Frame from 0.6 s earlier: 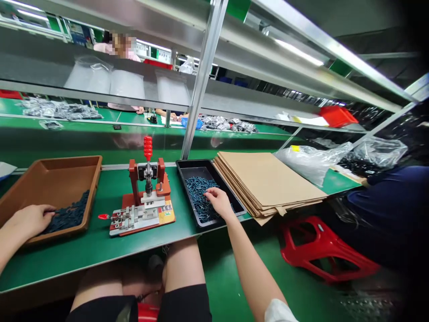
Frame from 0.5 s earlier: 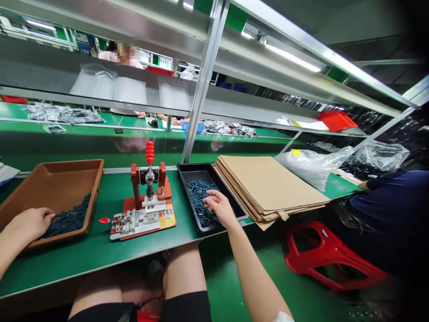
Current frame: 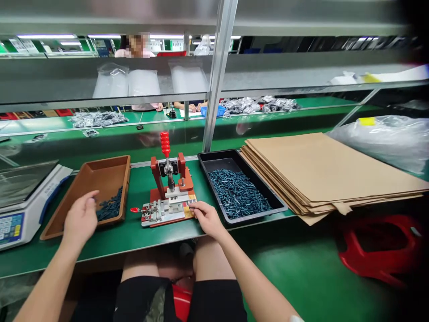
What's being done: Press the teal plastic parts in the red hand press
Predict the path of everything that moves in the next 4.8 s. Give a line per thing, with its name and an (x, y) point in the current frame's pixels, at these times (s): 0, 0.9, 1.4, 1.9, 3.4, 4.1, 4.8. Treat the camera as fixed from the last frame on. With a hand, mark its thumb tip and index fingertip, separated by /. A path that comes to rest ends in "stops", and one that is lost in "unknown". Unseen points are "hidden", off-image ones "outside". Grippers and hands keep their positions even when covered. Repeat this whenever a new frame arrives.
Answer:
red ribbed press lever: (165, 144) (165, 144) (165, 144) (165, 144) (165, 144) (165, 144) (180, 181)
left hand: (95, 201)/(101, 194) (165, 203)/(167, 203) (166, 204)/(166, 207) (170, 205)/(171, 206) (166, 212)/(167, 203) (162, 193)/(160, 182) (190, 180)/(195, 180)
right hand: (192, 210)/(187, 208) (195, 205)/(194, 204) (194, 205)/(194, 205) (195, 205)/(194, 205) (181, 206)/(175, 202) stops

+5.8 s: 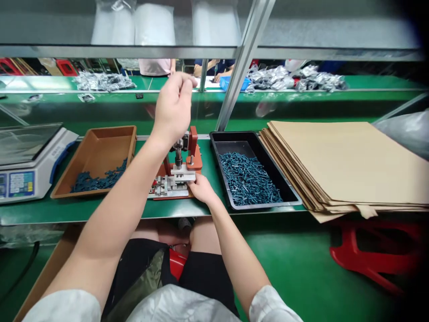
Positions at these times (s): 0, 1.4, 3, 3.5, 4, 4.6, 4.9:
slim teal plastic part: hidden hidden hidden hidden (225, 186) (197, 190) (197, 189)
right hand: (188, 180)/(184, 179) (188, 186)/(189, 189) (234, 182)/(232, 179) (241, 176)/(237, 174) (226, 182)/(224, 177) (201, 191)/(195, 188) (200, 192)/(196, 191)

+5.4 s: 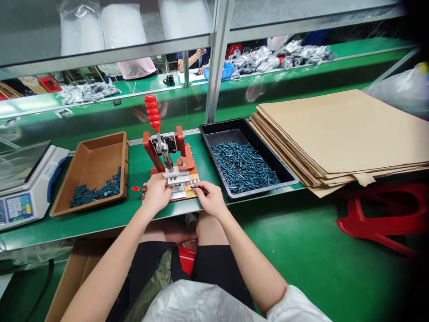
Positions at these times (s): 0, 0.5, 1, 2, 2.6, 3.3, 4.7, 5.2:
left hand: (169, 185)/(171, 186) (174, 187)/(174, 184) (176, 191)/(175, 185) (176, 191)/(176, 188) (173, 192)/(175, 187) (148, 182)/(145, 172) unknown
right hand: (196, 188)/(193, 187) (193, 185)/(190, 184) (180, 186)/(175, 183) (179, 187)/(173, 184) (179, 188)/(174, 185) (181, 185)/(174, 182) (182, 184)/(177, 178) (181, 187)/(177, 181)

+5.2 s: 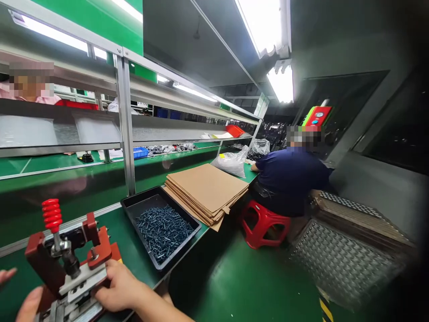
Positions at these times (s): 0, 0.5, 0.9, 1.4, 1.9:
right hand: (94, 297)/(88, 289) (92, 294)/(81, 283) (90, 293)/(81, 285) (91, 293)/(89, 287) outside

